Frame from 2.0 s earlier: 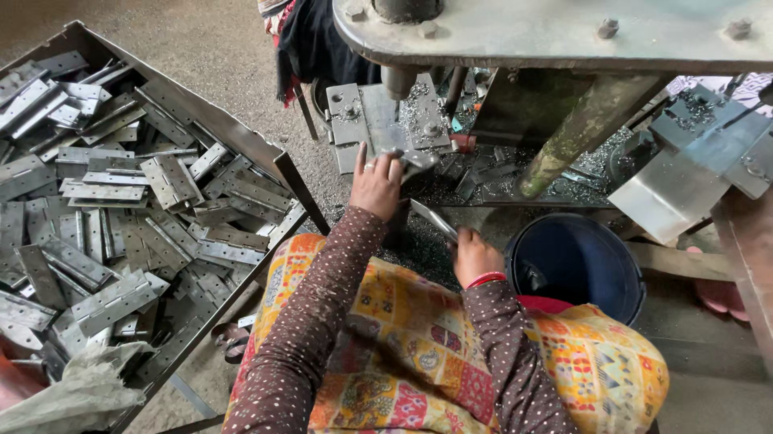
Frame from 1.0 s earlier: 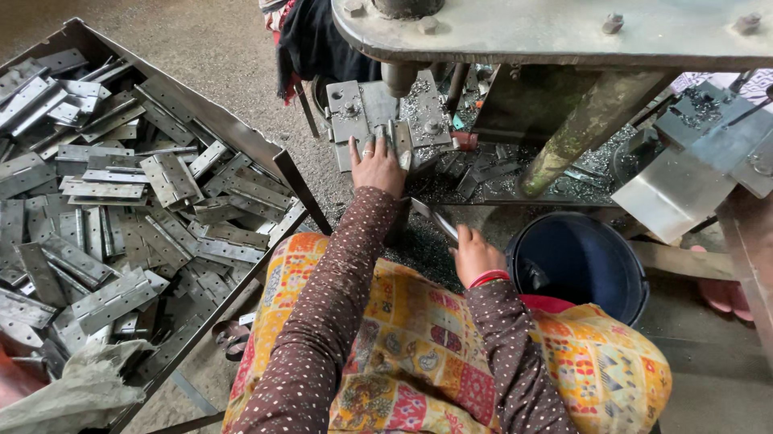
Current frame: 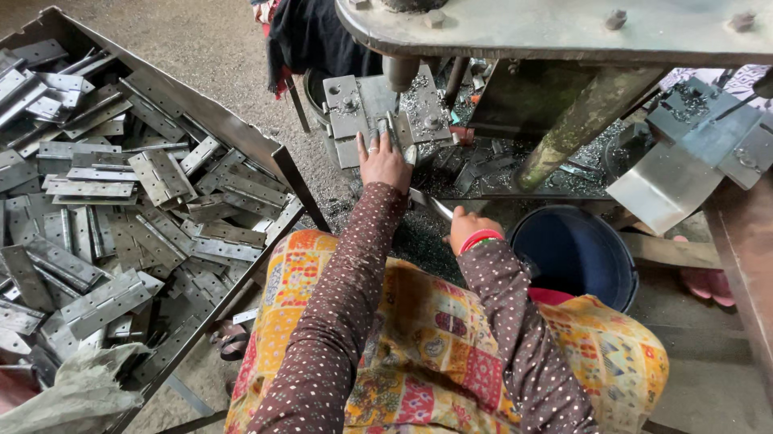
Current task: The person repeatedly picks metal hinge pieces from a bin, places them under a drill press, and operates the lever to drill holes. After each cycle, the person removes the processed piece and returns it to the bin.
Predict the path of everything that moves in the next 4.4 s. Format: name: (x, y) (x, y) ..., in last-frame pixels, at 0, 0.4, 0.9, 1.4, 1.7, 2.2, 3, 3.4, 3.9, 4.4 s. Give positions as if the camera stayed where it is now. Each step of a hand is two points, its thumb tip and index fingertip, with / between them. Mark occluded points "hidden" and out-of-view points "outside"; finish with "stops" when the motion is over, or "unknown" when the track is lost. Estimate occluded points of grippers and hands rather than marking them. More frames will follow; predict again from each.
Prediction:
metal drill press lever handle: (437, 207) (438, 226) (435, 230) (435, 215) (437, 223) (441, 230) (444, 212) (450, 214) (441, 219) (439, 220)
steel butt hinge: (391, 131) (394, 125) (384, 117) (382, 106) (380, 98) (385, 93) (378, 89) stops
steel butt hinge: hidden hidden hidden hidden hidden hidden (219, 212) (225, 211) (304, 130) (376, 136)
left hand: (400, 155)/(392, 136) (400, 157)/(396, 150) (394, 140)/(385, 121) (392, 134)/(393, 121) (390, 143)/(388, 136) (387, 135)/(388, 135) (244, 246)/(252, 219) (252, 230)/(253, 226) (280, 165)/(294, 140) (373, 167)/(366, 144)
right hand: (452, 237)/(468, 223) (446, 270)/(460, 245) (445, 271)/(458, 239) (448, 258)/(465, 232) (446, 271)/(462, 239) (450, 273)/(463, 245) (458, 234)/(465, 219) (461, 234)/(468, 219) (453, 242)/(461, 225) (453, 241)/(460, 227)

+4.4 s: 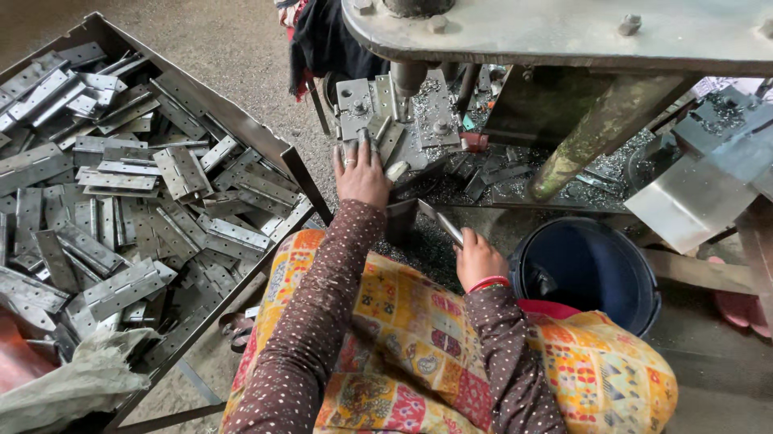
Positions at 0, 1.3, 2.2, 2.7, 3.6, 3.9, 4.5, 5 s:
steel butt hinge: (384, 137) (395, 130) (391, 113) (392, 108) (406, 154) (407, 160) (381, 150) (395, 138)
left hand: (380, 168)/(374, 145) (398, 163)/(393, 145) (396, 149)/(396, 142) (395, 151)/(397, 139) (406, 187)/(406, 167) (402, 158)/(402, 151) (367, 160)/(363, 139) (404, 164)/(393, 138)
right hand: (458, 247)/(466, 232) (453, 271)/(467, 249) (451, 259)/(468, 236) (453, 266)/(473, 238) (454, 247)/(463, 224) (451, 247)/(464, 228) (452, 248)/(461, 228) (457, 254)/(463, 235)

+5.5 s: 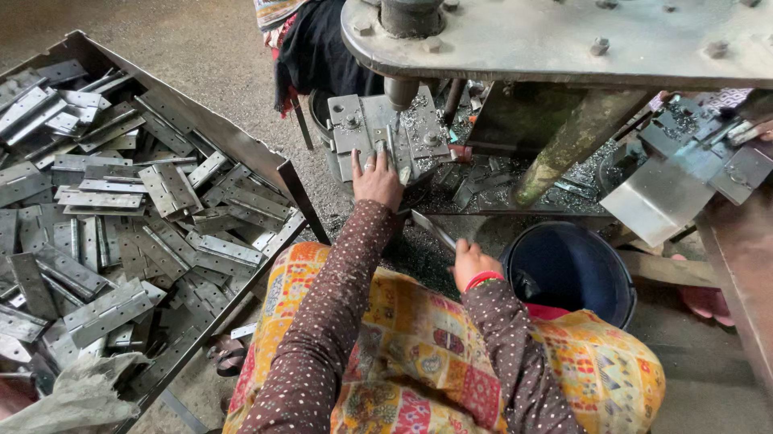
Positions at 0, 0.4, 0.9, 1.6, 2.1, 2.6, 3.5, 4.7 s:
metal drill press lever handle: (436, 231) (437, 232) (434, 242) (439, 251) (449, 228) stops
steel butt hinge: (390, 143) (387, 122) (379, 116) (383, 114) (387, 107) stops
steel butt hinge: hidden hidden hidden hidden hidden (229, 224) (230, 235) (397, 152)
left hand: (391, 172)/(390, 153) (393, 159)/(386, 147) (385, 149)/(385, 137) (384, 151)/(386, 145) (280, 206)/(283, 187) (234, 258)/(251, 236) (213, 244)/(213, 228) (409, 184)/(393, 154)
right hand: (451, 266)/(465, 247) (455, 269)/(462, 256) (447, 284)/(463, 259) (459, 283)/(464, 263) (460, 252)/(469, 233) (462, 250)/(468, 233) (458, 256)/(467, 239) (455, 254)/(464, 234)

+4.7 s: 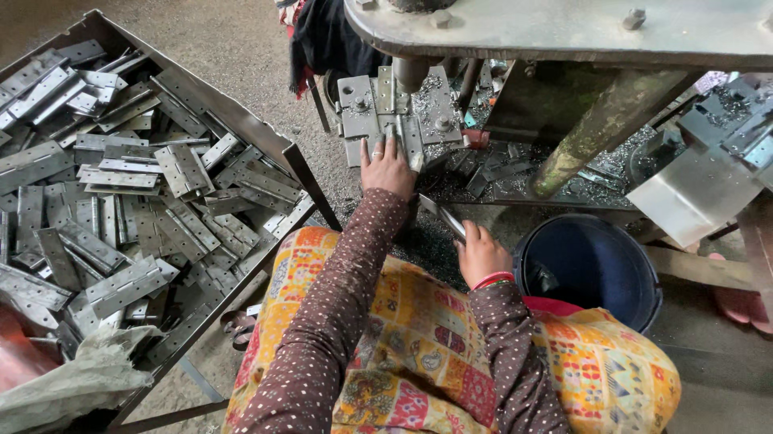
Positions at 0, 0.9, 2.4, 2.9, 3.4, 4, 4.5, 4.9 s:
metal drill press lever handle: (447, 218) (446, 229) (449, 216) (438, 213) (427, 209) (448, 237) (460, 210) (456, 212)
steel butt hinge: (400, 137) (399, 135) hidden hidden hidden (401, 106) (425, 150) (421, 131)
left hand: (411, 171)/(397, 140) (401, 158)/(398, 140) (447, 146)/(444, 138) unknown
right hand: (457, 244)/(467, 223) (458, 267)/(475, 245) (486, 243)/(491, 245) (494, 268)/(498, 273) (476, 238)/(480, 249) (459, 284)/(473, 254) (477, 237)/(483, 217) (473, 239)/(482, 219)

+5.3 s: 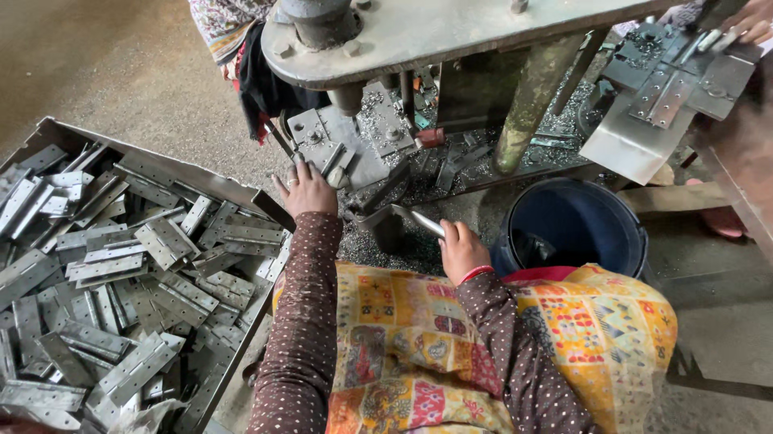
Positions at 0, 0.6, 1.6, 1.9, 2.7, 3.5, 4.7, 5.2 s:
steel butt hinge: (332, 162) (352, 154) (346, 146) (343, 143) (341, 122) (330, 122) stops
steel butt hinge: hidden hidden hidden hidden hidden (213, 295) (186, 302) (342, 196)
left hand: (332, 180)/(315, 157) (372, 181)/(352, 162) (353, 173)/(348, 159) (353, 175)/(348, 160) (353, 163)/(352, 155) (346, 170)/(344, 163) (196, 304)/(172, 311) (333, 216)/(321, 196)
right hand: (440, 243)/(444, 223) (444, 249)/(453, 235) (442, 249)/(452, 234) (444, 267)/(454, 239) (444, 274)/(455, 245) (445, 267)/(456, 246) (438, 248)/(443, 233) (434, 254)/(442, 235)

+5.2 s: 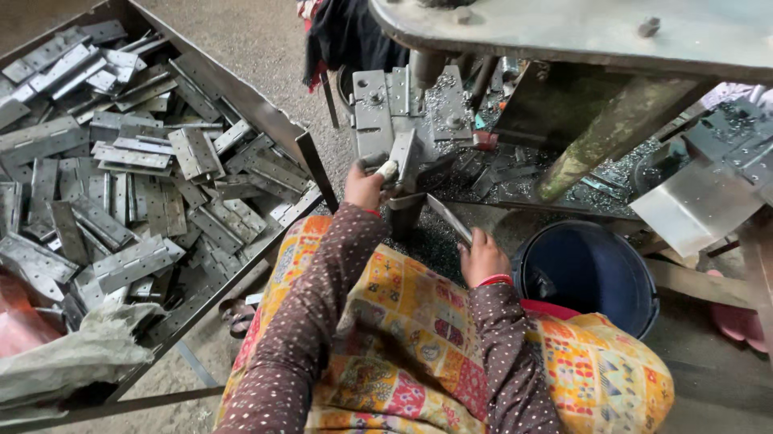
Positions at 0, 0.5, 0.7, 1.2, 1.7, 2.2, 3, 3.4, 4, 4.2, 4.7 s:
steel butt hinge: (401, 158) (416, 131) (414, 128) (410, 126) (407, 121) (411, 101) (405, 115) (406, 96) (408, 94) (405, 101) (412, 83)
left hand: (382, 175)/(377, 152) (416, 164)/(412, 145) (415, 157)/(411, 141) (409, 155)/(408, 144) (407, 151)/(406, 138) (414, 139)/(410, 129) (411, 148)/(408, 134) (408, 140)/(408, 132) (406, 138)/(408, 133) (406, 140)/(408, 135) (407, 123)/(406, 128)
right hand: (461, 245)/(474, 230) (460, 238)/(473, 220) (461, 246)/(475, 224) (456, 253)/(475, 234) (453, 268)/(474, 245) (461, 266)/(481, 241) (455, 268)/(473, 244) (450, 266)/(472, 240) (451, 277)/(469, 250) (454, 271)/(473, 244) (456, 280)/(473, 250)

